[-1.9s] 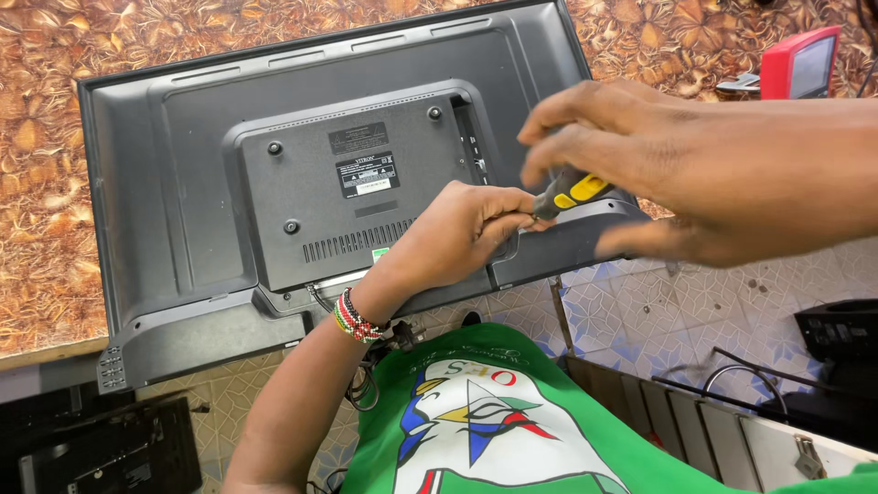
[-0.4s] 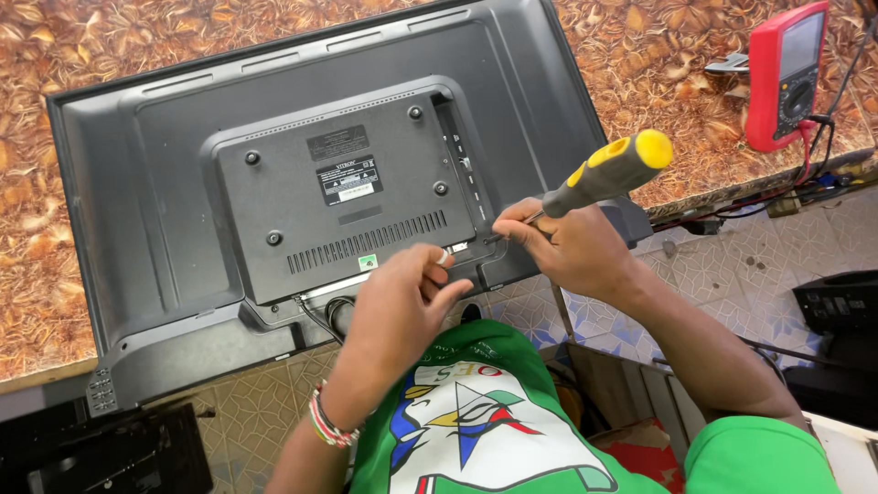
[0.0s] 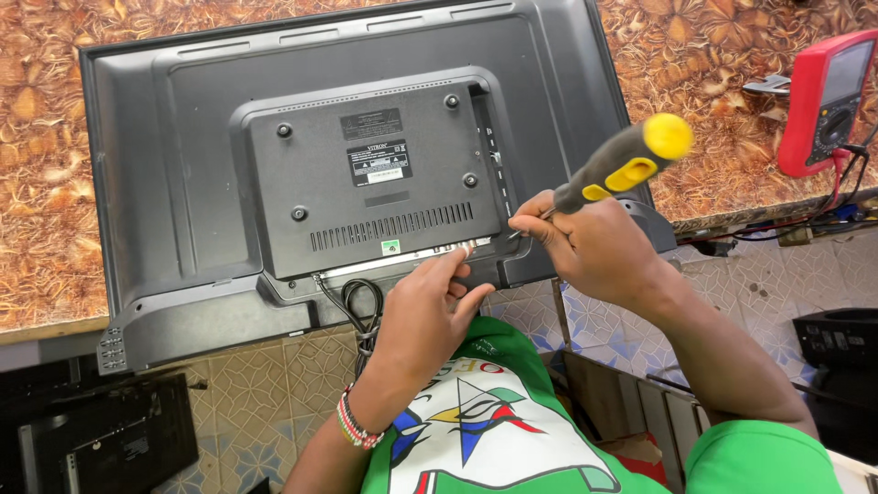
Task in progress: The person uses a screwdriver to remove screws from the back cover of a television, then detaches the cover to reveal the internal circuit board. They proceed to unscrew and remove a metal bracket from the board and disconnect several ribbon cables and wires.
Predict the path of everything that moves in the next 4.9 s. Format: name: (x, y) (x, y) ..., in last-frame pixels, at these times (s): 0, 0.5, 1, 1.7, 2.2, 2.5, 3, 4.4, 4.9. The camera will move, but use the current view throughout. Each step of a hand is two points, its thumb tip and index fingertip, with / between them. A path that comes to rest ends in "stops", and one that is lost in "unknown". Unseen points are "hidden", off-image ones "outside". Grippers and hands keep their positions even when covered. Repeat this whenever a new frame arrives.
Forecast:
yellow and black screwdriver: (597, 178) (614, 181) (500, 162) (413, 202) (402, 205) (370, 207) (400, 191) (344, 150) (278, 202)
left hand: (488, 290)/(467, 250) (492, 302)/(468, 259) (326, 260)/(364, 273) (407, 244)/(408, 191) (395, 250)/(386, 245) (377, 246)/(359, 274) (403, 251)/(371, 208) (184, 271)/(217, 307) (137, 296)/(188, 257)
right hand: (519, 216)/(517, 225) (521, 219)/(517, 228) (406, 219)/(406, 230) (405, 239)/(389, 234) (404, 253)/(389, 252) (387, 246)/(417, 248) (386, 232)/(403, 253) (265, 247)/(257, 251) (253, 279)/(262, 278)

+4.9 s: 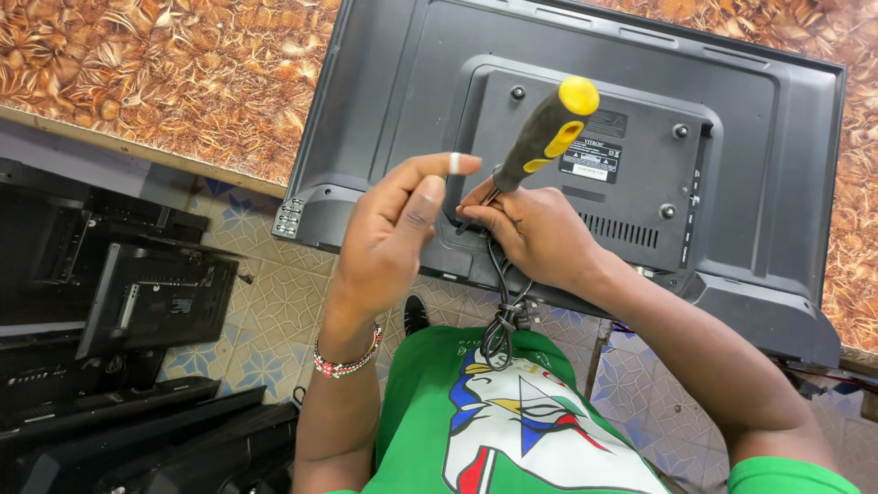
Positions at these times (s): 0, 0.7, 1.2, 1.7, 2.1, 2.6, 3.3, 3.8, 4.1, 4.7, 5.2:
yellow and black screwdriver: (528, 154) (505, 192) (476, 165) (490, 175) (566, 121) (534, 154) (633, 116) outside outside (755, 45) (771, 69)
left hand: (434, 181)/(473, 168) (505, 238)/(505, 185) (499, 213)/(459, 212) (498, 227)/(449, 204) (421, 200)/(438, 198) (405, 193)/(428, 194) (440, 200)/(443, 233) (424, 126)/(416, 162) (462, 11)/(459, 53) outside (676, 0)/outside
right hand: (472, 211)/(468, 214) (494, 236)/(443, 221) (470, 212)/(473, 228) (459, 209)/(473, 232) (489, 189)/(467, 185) (477, 195)/(458, 183) (494, 170)/(475, 173) outside/(642, 30) (586, 7)/(575, 13) (656, 57)/(639, 61) (673, 83)/(639, 73)

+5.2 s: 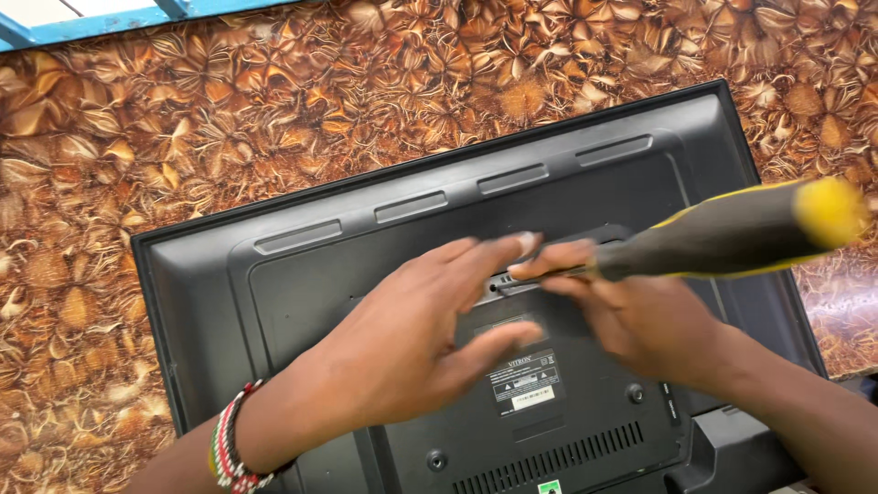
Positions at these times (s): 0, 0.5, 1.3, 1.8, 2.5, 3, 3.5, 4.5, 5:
yellow and black screwdriver: (672, 250) outside outside (814, 451) (796, 331) (841, 322) (828, 364) outside outside
left hand: (533, 337)/(528, 245) (519, 332)/(514, 288) (652, 372)/(646, 345) outside (767, 412)/(764, 401) (809, 418)/(828, 400) (825, 447)/(812, 426) (674, 345)/(657, 340) (724, 424)/(706, 388)
right hand: (568, 289)/(522, 278) (768, 275)/(744, 271) (768, 382)/(728, 365) (667, 414)/(681, 401) (685, 352)/(703, 384) (695, 371)/(704, 377) (704, 377)/(688, 378) (776, 374)/(754, 367) outside/(842, 412)

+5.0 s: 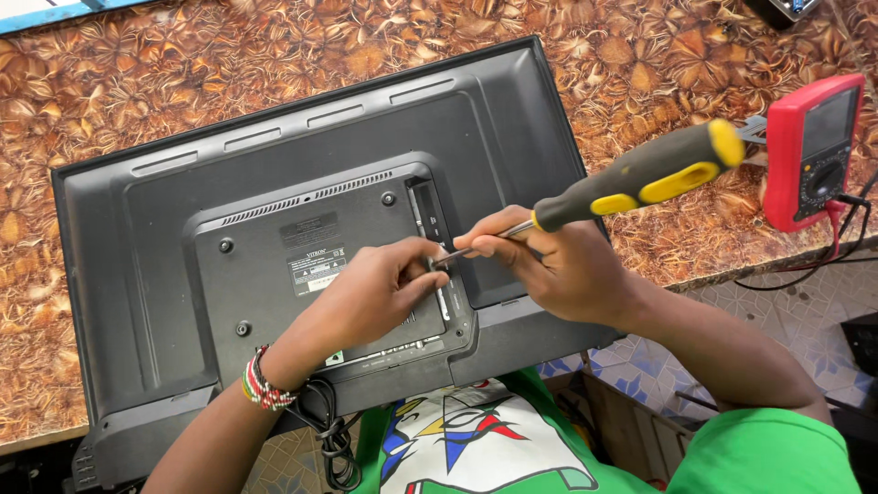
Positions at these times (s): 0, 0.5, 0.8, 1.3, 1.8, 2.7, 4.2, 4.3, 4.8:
yellow and black screwdriver: (587, 202) (646, 157) (607, 169) (613, 175) stops
left hand: (437, 282)/(442, 262) (456, 234)/(447, 264) (553, 183)/(545, 186) (685, 36)/(702, 28) (672, 45)/(676, 56) (286, 417)/(194, 348) (226, 267)/(192, 237) (232, 253)/(207, 232) (244, 234)/(235, 215)
right hand: (484, 239)/(470, 244) (646, 192)/(647, 208) (616, 206)/(624, 203) (615, 194)/(623, 192) (618, 195)/(624, 191) (456, 353)/(465, 315) (453, 340)/(469, 327) (455, 340)/(467, 326) (428, 214)/(422, 188)

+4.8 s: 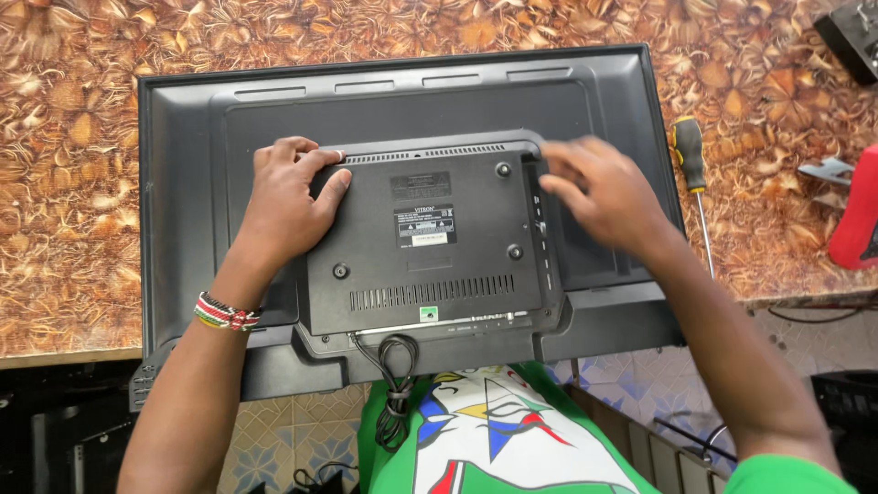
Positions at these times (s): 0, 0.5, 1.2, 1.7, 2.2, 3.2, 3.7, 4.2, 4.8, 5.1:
black plastic TV back cover: (425, 240) (428, 237) (427, 246) (423, 241) (425, 237) (423, 232) (412, 240) (422, 231) (441, 152) (433, 137)
bundled black power cord with plug: (395, 391) (395, 391) (395, 391) (395, 391) (395, 391) (395, 391) (395, 391) (395, 391) (395, 391) (327, 371)
left hand: (346, 179)/(337, 160) (342, 180)/(336, 155) (371, 162)/(359, 153) (358, 145)/(332, 150) (298, 151)/(294, 163) (288, 246)/(278, 263) (287, 261)/(290, 248) (303, 226)/(310, 239) (268, 284)/(296, 256) (312, 327)/(332, 345)
right hand: (540, 191)/(537, 166) (528, 156)/(522, 144) (450, 153)/(469, 150) (448, 131)/(474, 142) (526, 141)/(528, 135) (518, 214)/(533, 199) (518, 202)/(536, 195) (557, 190)/(546, 198) (586, 104)/(579, 99) (547, 73)/(537, 85)

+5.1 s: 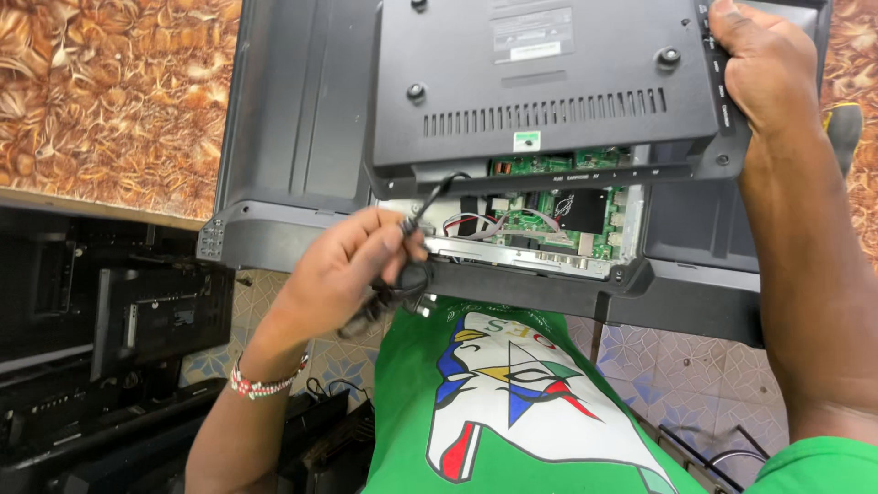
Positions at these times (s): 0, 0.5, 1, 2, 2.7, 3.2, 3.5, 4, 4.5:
black plastic TV back cover: (549, 66) (608, 62) (609, 65) (505, 66) (514, 50) (497, 24) outside outside outside
bundled black power cord with plug: (391, 285) (379, 131) (474, 65) (325, 147) (325, 147) (322, 137) (233, 73) (161, 46) (192, 49)
left hand: (401, 233)/(413, 257) (418, 64)/(446, 62) (458, 34)/(482, 24) (486, 222)/(464, 195) (487, 194)/(462, 217) (482, 172)/(463, 190) (306, 117)/(276, 108) (212, 80)/(165, 56) (204, 57)/(186, 36)
right hand: (717, 6)/(695, 22) (774, 11)/(799, 36) (779, 39)/(753, 44) outside/(679, 7) outside/(702, 10) outside/(680, 0) outside outside (798, 118)/(776, 107)

